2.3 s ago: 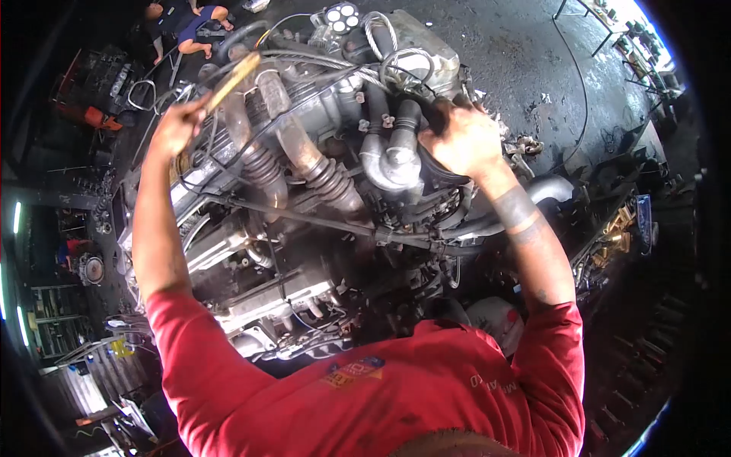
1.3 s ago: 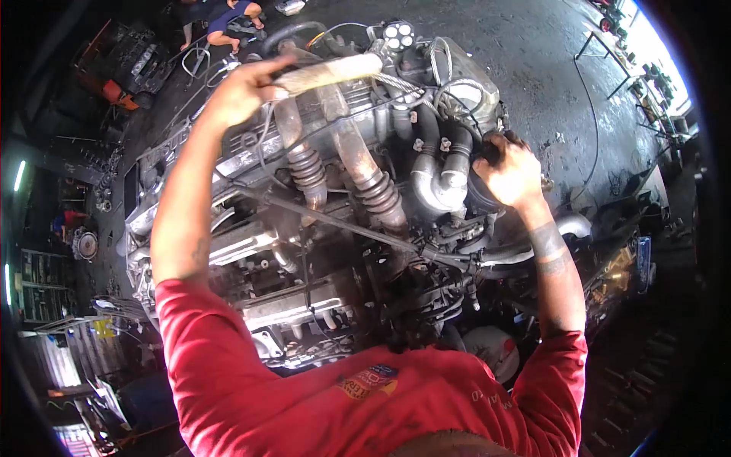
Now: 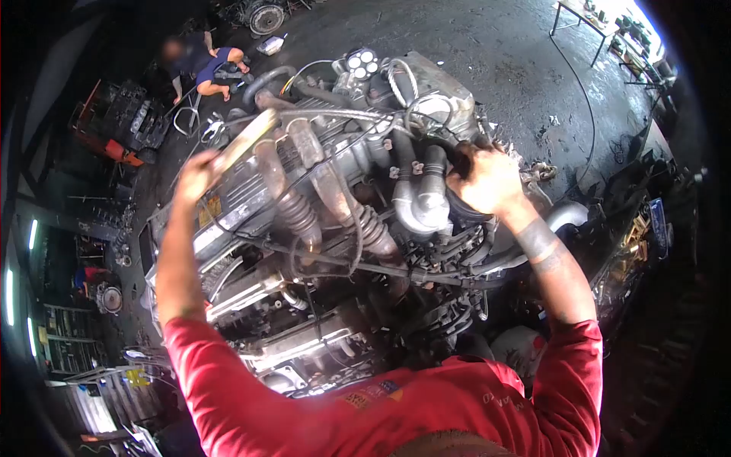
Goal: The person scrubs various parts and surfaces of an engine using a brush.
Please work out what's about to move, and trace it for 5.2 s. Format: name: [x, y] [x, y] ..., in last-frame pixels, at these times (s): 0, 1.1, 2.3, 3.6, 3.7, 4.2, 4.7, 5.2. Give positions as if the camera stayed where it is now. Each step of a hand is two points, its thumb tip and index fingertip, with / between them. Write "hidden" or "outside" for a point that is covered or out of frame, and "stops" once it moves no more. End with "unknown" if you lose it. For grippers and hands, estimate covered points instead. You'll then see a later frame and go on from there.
wooden-handled wire brush: [235, 149] [227, 211] [237, 151] [271, 128] [280, 143] [277, 129] [293, 153] [313, 104]
left hand: [223, 156]/[226, 157] [237, 236]/[220, 197] [242, 166]/[244, 159] [284, 138]/[276, 138] [291, 143]/[282, 132] [287, 140]/[279, 135] [302, 166]/[289, 150] [329, 121]/[324, 112]

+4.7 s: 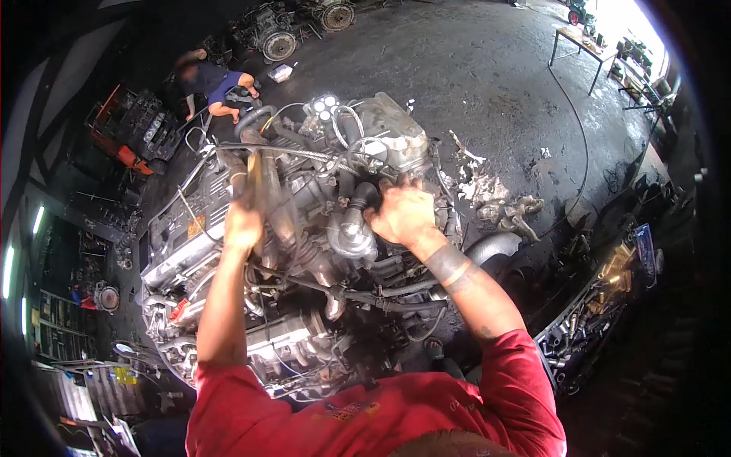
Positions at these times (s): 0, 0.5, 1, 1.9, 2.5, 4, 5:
wooden-handled wire brush: [252, 186] [271, 146] [268, 164] [279, 155] [187, 199] [216, 212] [195, 252]
left hand: [257, 197]/[251, 183] [281, 161]/[281, 152] [279, 177]/[275, 163] [276, 177]/[276, 169] [187, 217]/[191, 207] [219, 213]/[223, 205] [180, 269]/[181, 253]

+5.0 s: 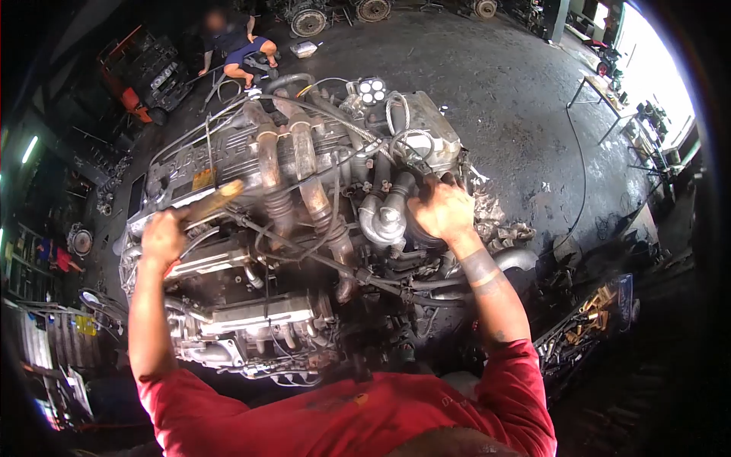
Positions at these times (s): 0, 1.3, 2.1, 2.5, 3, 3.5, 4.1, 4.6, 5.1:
wooden-handled wire brush: [206, 206] [200, 204] [240, 169] [220, 178] [213, 146] [201, 157] [204, 150] [239, 153] [237, 172]
left hand: [184, 221]/[188, 204] [196, 223]/[199, 208] [239, 185]/[236, 169] [202, 193]/[211, 174] [210, 163]/[213, 155] [195, 173]/[197, 160] [201, 164]/[202, 154] [231, 177]/[234, 151] [244, 191]/[240, 163]

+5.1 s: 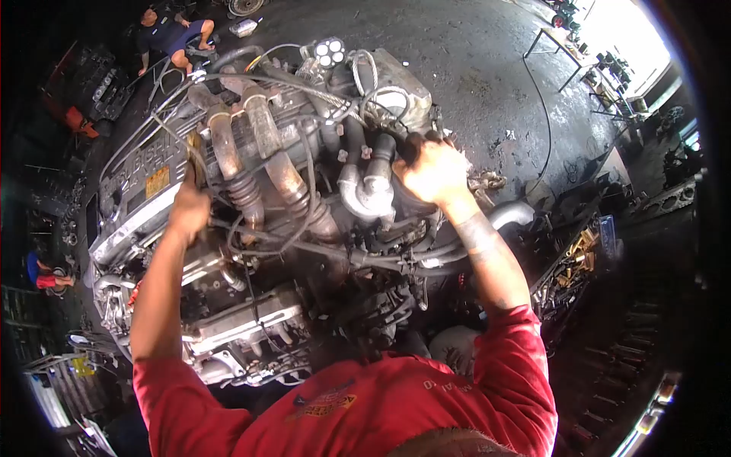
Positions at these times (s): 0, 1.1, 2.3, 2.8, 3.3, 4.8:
wooden-handled wire brush: [192, 166] [148, 193] [180, 145] [179, 148] [178, 127] [165, 195]
left hand: [203, 185]/[193, 154] [129, 203]/[133, 192] [182, 156]/[180, 144] [176, 145]/[176, 136] [180, 135]/[176, 129] [170, 215]/[164, 194]

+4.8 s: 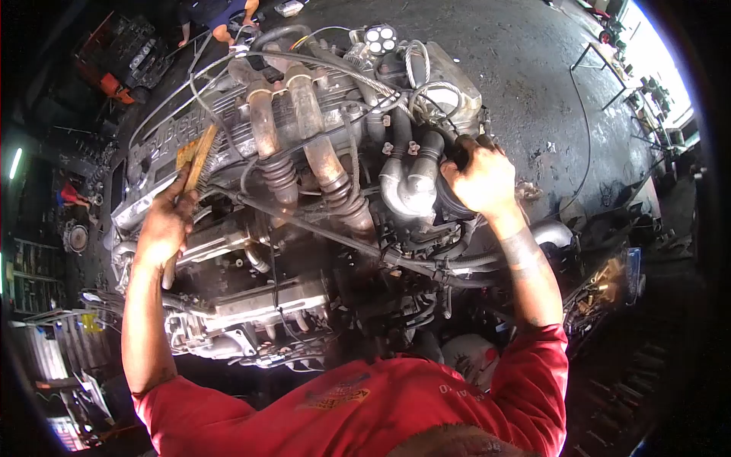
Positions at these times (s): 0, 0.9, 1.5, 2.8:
wooden-handled wire brush: [195, 169] [190, 159] [258, 82] [195, 386]
left hand: [198, 191]/[194, 168] [191, 187]/[185, 159] [238, 110]/[255, 74] [219, 403]/[200, 393]

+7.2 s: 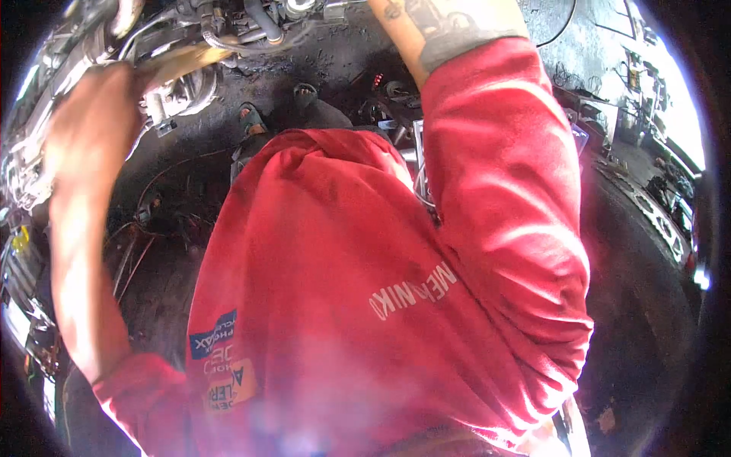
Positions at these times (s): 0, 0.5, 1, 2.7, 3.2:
wooden-handled wire brush: hidden hidden [168, 109] [114, 114] [163, 87]

